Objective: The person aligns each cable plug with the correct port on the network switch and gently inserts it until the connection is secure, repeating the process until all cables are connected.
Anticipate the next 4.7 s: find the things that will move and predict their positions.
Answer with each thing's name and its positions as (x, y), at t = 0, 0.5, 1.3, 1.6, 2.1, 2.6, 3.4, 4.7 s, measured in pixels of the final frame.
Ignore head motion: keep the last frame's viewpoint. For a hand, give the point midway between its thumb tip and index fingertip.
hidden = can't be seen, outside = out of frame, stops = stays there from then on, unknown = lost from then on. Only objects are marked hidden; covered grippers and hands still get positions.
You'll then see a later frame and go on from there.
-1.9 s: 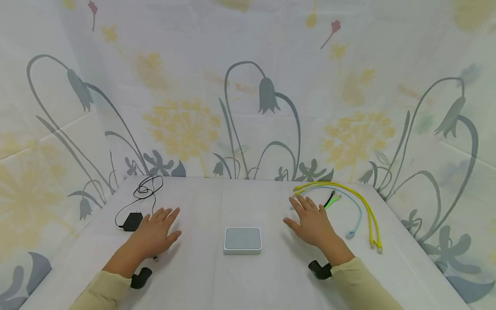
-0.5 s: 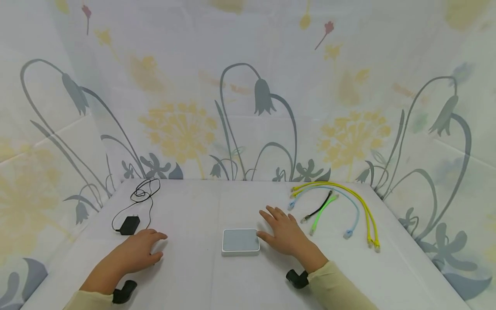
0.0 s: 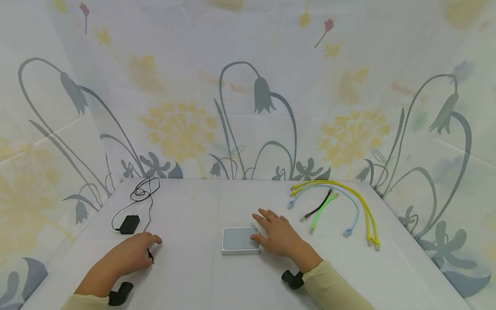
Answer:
black power cable with barrel plug: (150, 255) (151, 256) (162, 250) (169, 245) (180, 238) (189, 233) (203, 237) (214, 242)
left hand: (160, 252) (154, 254) (164, 251) (171, 247) (179, 240) (189, 234) (204, 237) (214, 241)
right hand: (254, 224) (248, 229) (245, 236) stops

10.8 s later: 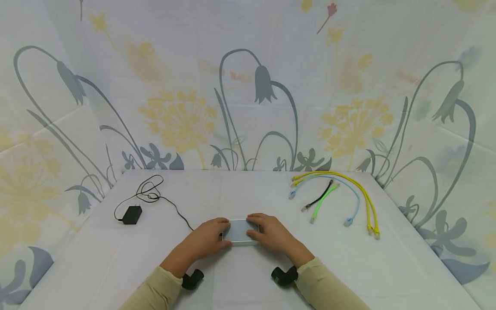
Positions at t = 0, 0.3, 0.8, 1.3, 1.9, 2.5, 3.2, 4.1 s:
white and gray network switch: (240, 232) (240, 232) (239, 232) (237, 232) (235, 234) (236, 233) (237, 231) (229, 225)
black power cable with barrel plug: hidden hidden hidden hidden (220, 215) (221, 216) (225, 212) (225, 206)
left hand: (234, 234) (233, 233) (229, 230) (228, 229) (225, 228) (232, 236) (240, 235) (236, 228)
right hand: (249, 224) (249, 224) (249, 225) (248, 229) (246, 234) (245, 230) (244, 231) (239, 232)

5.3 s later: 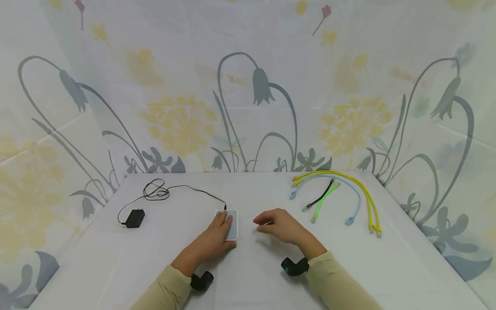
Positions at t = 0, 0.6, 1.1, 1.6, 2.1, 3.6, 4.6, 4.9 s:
right hand: (258, 224) (277, 212) (288, 208) (301, 203) (308, 203) (317, 214) (305, 213) (300, 215)

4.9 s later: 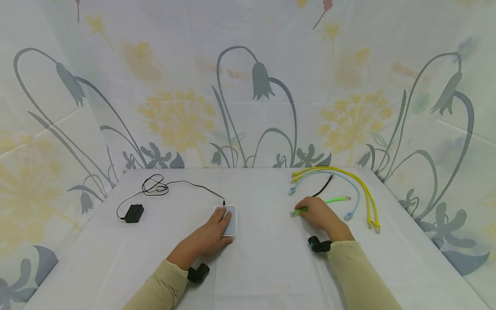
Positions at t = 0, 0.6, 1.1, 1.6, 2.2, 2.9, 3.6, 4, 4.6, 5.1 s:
green Ethernet cable: (326, 201) (314, 205) (308, 208) (301, 209) (262, 222) (256, 225) (253, 228) (249, 230) (248, 229) (245, 230)
right hand: (299, 211) (286, 214) (278, 215) (270, 216) (264, 221) (260, 223) (258, 227) (255, 229) stops

